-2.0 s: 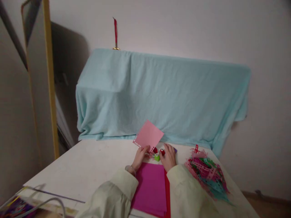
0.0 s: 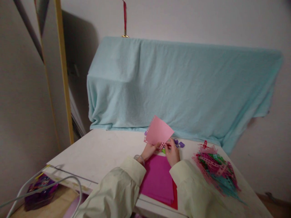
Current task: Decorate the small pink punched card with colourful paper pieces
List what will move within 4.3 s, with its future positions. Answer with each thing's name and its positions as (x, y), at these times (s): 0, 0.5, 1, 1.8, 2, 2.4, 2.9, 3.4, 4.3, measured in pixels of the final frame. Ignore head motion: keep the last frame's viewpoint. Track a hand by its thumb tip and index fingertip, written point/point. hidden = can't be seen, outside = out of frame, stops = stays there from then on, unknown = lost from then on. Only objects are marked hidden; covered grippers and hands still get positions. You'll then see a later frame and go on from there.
small pink punched card: (159, 132) (159, 131) (151, 129) (147, 126) (151, 126) (150, 127) (149, 127) (149, 127) (156, 128)
small purple craft punch: (181, 145) (181, 145) (181, 145) (181, 145) (181, 145) (181, 145) (181, 145) (180, 144) (167, 141)
left hand: (161, 142)/(161, 140) (161, 142)/(160, 140) (157, 138)/(157, 141) (151, 136)/(152, 136) (154, 136)/(155, 140) (153, 136)/(155, 140) (152, 136)/(154, 140) (152, 136)/(153, 139) (158, 139)/(158, 145)
right hand: (166, 145)/(167, 137) (169, 143)/(169, 138) (171, 145)/(171, 140) (170, 146)/(169, 142) (166, 145)/(165, 138) (163, 149)/(162, 139) (164, 147)/(165, 139) (178, 147)/(181, 140) (169, 141)/(167, 138)

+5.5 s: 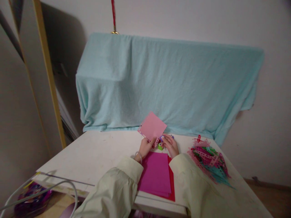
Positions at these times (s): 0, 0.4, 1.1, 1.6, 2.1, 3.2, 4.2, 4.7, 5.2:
small pink punched card: (152, 127) (151, 127) (151, 128) (151, 128) (154, 127) (158, 129) stops
right hand: (164, 139)/(163, 135) (164, 139)/(164, 135) (165, 138)/(164, 135) (164, 138)/(163, 136) (162, 140)/(160, 139) stops

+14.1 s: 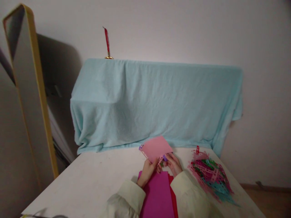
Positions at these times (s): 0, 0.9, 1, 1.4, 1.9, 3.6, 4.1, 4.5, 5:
small pink punched card: (156, 149) (157, 147) (157, 147) (159, 148) (159, 148) (154, 147) (155, 146) (155, 145) (148, 146)
small purple craft punch: (165, 159) (164, 160) (164, 159) (163, 160) (163, 161) (168, 157) (171, 159) stops
right hand: (166, 155)/(165, 154) (165, 156)/(163, 157) (165, 155)/(164, 156) (164, 157)/(164, 158) (164, 157)/(164, 160) (171, 152)/(166, 156) (171, 152)/(170, 162) unknown

